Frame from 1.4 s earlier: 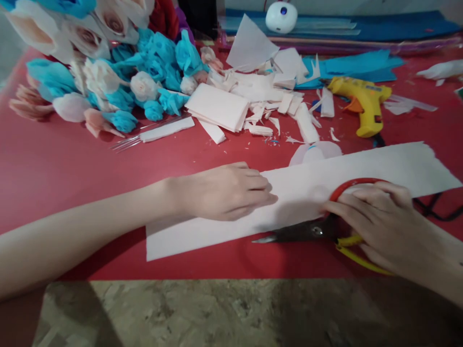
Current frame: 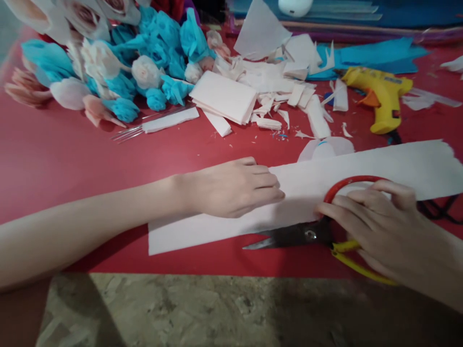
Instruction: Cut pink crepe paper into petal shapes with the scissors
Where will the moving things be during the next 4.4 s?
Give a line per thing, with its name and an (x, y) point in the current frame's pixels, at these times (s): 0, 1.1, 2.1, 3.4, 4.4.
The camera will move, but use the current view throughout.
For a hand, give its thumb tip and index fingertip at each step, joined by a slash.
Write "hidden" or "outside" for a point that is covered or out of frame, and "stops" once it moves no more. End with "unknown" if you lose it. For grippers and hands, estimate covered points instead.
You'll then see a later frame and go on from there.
red and yellow handled scissors: (323, 234) hidden (289, 234) (272, 239) (332, 238)
long pale pink crepe paper strip: (302, 196) (300, 194) (296, 192) (293, 190) (345, 186)
left hand: (264, 201)/(280, 197) (266, 201)/(279, 196) (266, 201)/(279, 197) (268, 201)/(266, 198) (271, 213)/(261, 211)

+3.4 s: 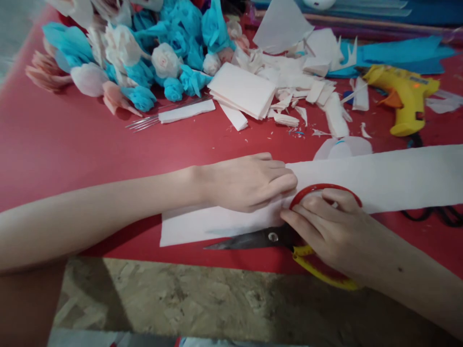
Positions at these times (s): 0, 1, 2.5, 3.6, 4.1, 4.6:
red and yellow handled scissors: (285, 236) (347, 239) (329, 237) (326, 242) (335, 239) (345, 240)
long pale pink crepe paper strip: (311, 188) (368, 187) (359, 192) (353, 187) stops
left hand: (284, 198)/(281, 195) (286, 210)/(275, 208) (283, 210)/(269, 207) stops
right hand: (303, 220)/(288, 216) (362, 225)/(336, 210) (361, 229)/(322, 210) (358, 229)/(324, 215) (368, 234)/(333, 215) (378, 237)/(341, 215)

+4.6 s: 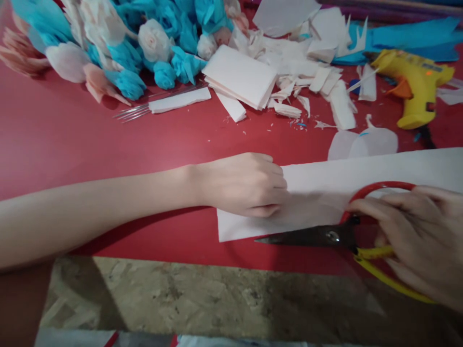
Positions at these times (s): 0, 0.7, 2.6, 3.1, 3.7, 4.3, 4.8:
red and yellow handled scissors: (346, 237) (308, 233) hidden (326, 233) (317, 237) (306, 238) (309, 240)
left hand: (281, 205)/(267, 201) (280, 205)/(265, 202) (242, 231)/(256, 211) (242, 233)/(255, 210) (267, 216)/(261, 208) (266, 212)/(261, 207) (267, 212)/(262, 206)
right hand: (381, 234)/(343, 212) (334, 229)/(308, 206) unknown

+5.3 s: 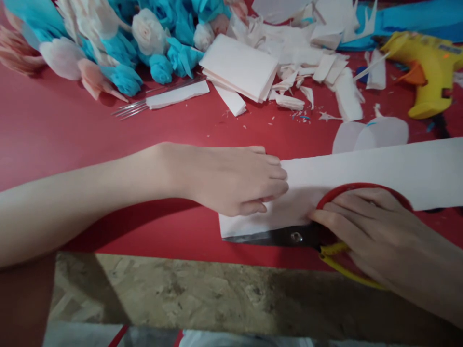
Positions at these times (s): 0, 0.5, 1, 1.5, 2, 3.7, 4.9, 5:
red and yellow handled scissors: (310, 236) (304, 235) (300, 238) (300, 243) (391, 224) (315, 51) (322, 51) (322, 51)
long pale pink crepe paper strip: (358, 177) (356, 175) (354, 175) (355, 177) (388, 179) (315, 199) (254, 192) (258, 196)
folded pale pink paper stack: (239, 67) (239, 67) (239, 67) (239, 67) (239, 67) (239, 67) (239, 67) (249, 70)
left hand: (269, 209)/(262, 203) (269, 209)/(260, 203) (269, 208)/(262, 202) (268, 209)/(260, 203) (268, 208)/(269, 203) (304, 201)/(322, 198) (256, 120)/(261, 118) (256, 94)/(271, 70)
right hand: (332, 230)/(313, 221) (327, 227)/(304, 209) (325, 223)/(299, 218) (325, 227)/(308, 227) (430, 213)/(400, 201) (310, 62)/(320, 42) (394, 176)/(390, 159) (395, 176)/(394, 158)

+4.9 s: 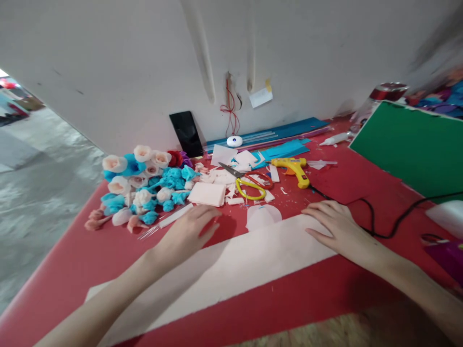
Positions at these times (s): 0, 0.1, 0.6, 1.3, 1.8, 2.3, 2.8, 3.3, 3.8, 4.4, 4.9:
pale pink paper petal cutouts: (263, 218) (263, 218) (263, 218) (263, 218) (263, 218) (263, 218) (263, 218) (258, 215) (249, 169) (242, 210) (245, 213)
left hand: (215, 222)/(220, 217) (214, 208)/(219, 195) (206, 189)/(209, 186) (211, 196)/(216, 182) (213, 210)/(237, 198) (237, 232)/(253, 226) (235, 229)/(248, 218) (237, 234)/(251, 224) (239, 237)/(248, 239) (236, 211)/(235, 220) (239, 215)/(236, 217)
right hand: (306, 226)/(302, 215) (306, 226)/(303, 214) (308, 224)/(310, 216) (324, 214)/(314, 215) (326, 213)/(310, 204) (303, 224)/(295, 214) (266, 209)/(268, 211) (259, 210)/(261, 205) (261, 168)/(265, 169) (256, 210)/(258, 208) (257, 213)/(261, 219)

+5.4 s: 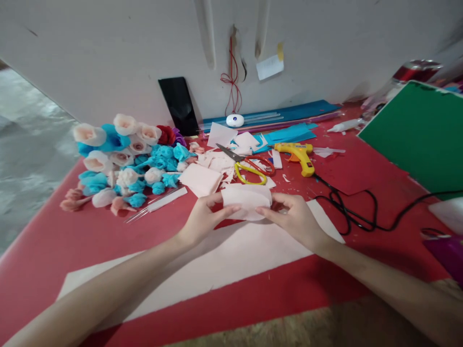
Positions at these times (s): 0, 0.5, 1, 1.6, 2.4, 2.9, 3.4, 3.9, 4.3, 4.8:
pale pink paper petal cutouts: (247, 201) (244, 204) (243, 207) (243, 207) (244, 207) (243, 207) (246, 210) (245, 210) (266, 195) (283, 209)
left hand: (240, 205)/(237, 204) (237, 203)/(232, 211) (238, 206)/(237, 206) (238, 202)/(236, 204) (240, 204)/(237, 205) (239, 204)/(237, 203) (243, 209)/(242, 205) (242, 209)/(244, 206) (249, 221)/(246, 229) (240, 261)/(244, 268)
right hand: (256, 208)/(261, 211) (260, 206)/(264, 200) (259, 206)/(263, 210) (256, 215)/(265, 219) (261, 210)/(268, 225) (261, 208)/(272, 220) (262, 206)/(265, 201) (263, 207)/(273, 214) (281, 188)/(280, 192) (300, 200)/(301, 204)

